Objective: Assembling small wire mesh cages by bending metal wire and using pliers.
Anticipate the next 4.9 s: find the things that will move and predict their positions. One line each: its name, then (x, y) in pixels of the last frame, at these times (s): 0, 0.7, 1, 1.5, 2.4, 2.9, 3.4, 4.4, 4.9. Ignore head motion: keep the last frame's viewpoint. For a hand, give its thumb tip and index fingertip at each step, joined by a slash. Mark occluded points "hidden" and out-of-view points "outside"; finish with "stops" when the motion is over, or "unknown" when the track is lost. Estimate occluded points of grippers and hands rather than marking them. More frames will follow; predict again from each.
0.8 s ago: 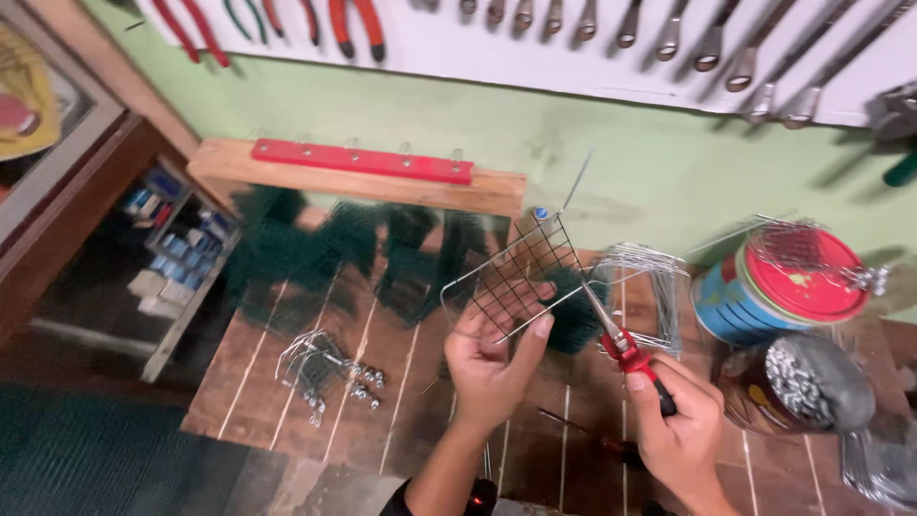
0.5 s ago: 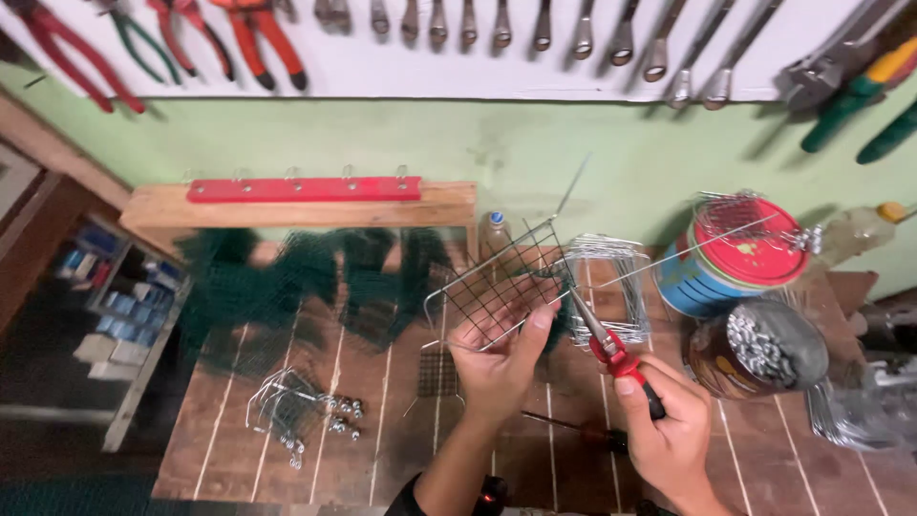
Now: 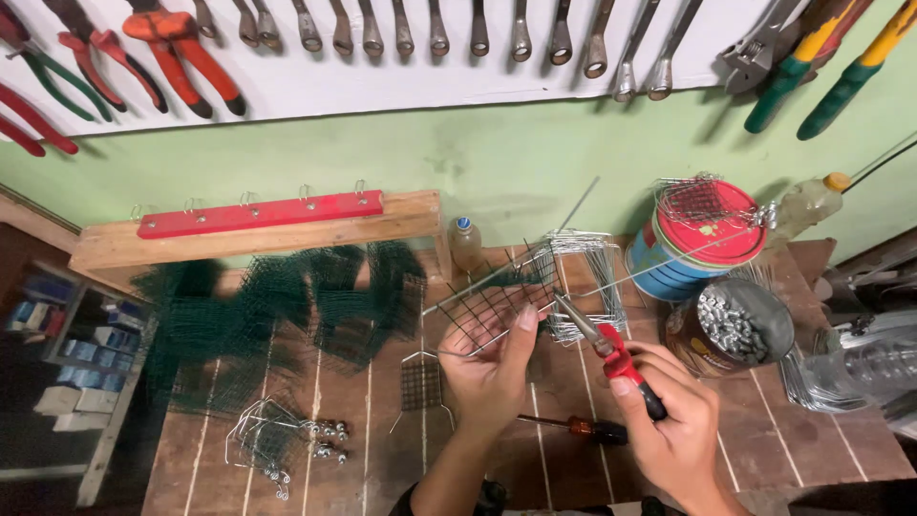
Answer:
red and black needle-nose pliers: (613, 355) (614, 360) (617, 367) (607, 357) (586, 366) (561, 371) (532, 376) stops
bent wire frame with mesh panel: (496, 304) (538, 356) (488, 319) (483, 317) (486, 337) (454, 344) (432, 356) (409, 377) (408, 373)
left hand: (527, 315)/(520, 291) (548, 330)/(542, 320) (527, 330)/(524, 312) (527, 339)/(521, 319) (503, 378)/(507, 318) (471, 386)/(464, 320) (450, 396)/(439, 325) (442, 392)/(419, 345) (445, 389)/(427, 348)
right hand: (615, 377)/(618, 372) (622, 382)/(633, 392) (604, 398)/(623, 393) (611, 392)/(602, 377) (582, 380)/(577, 361) (550, 384)/(554, 372) (519, 401)/(515, 376) (526, 397)/(524, 384) (537, 397)/(528, 381)

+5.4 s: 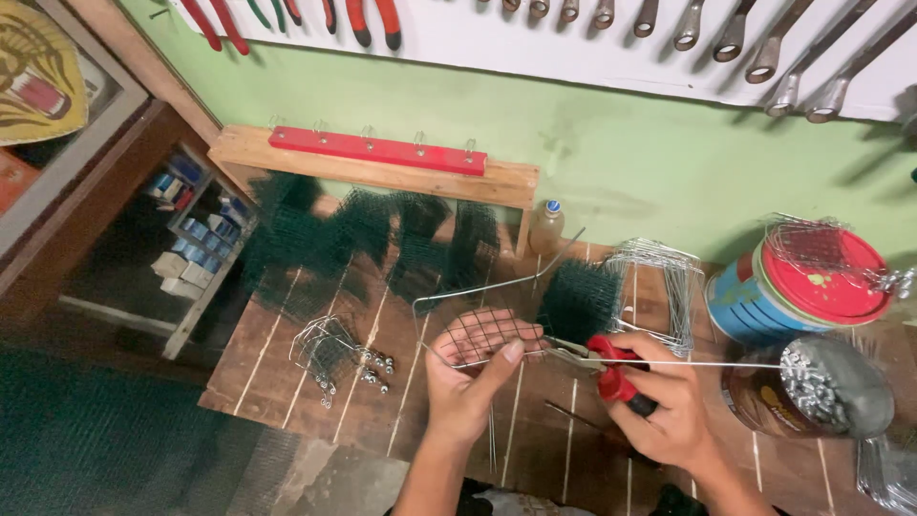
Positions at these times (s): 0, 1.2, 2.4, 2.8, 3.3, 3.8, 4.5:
red and black needle-nose pliers: (608, 368) (601, 373) (589, 372) (586, 380) (584, 383) (586, 379) (603, 332)
bent wire frame with mesh panel: (484, 327) (483, 334) (455, 317) (456, 323) (467, 343) (481, 355) (471, 322)
left hand: (515, 345)/(508, 315) (514, 344)/(504, 321) (480, 334)/(476, 311) (487, 337)/(480, 318) (501, 344)/(497, 337) (505, 344)/(493, 337) (450, 326)/(463, 306)
right hand: (610, 395)/(609, 380) (614, 407)/(599, 383) (596, 411)/(585, 387) (588, 416)/(572, 397) (593, 425)/(585, 431) (596, 416)/(587, 420) (592, 362)/(571, 340)

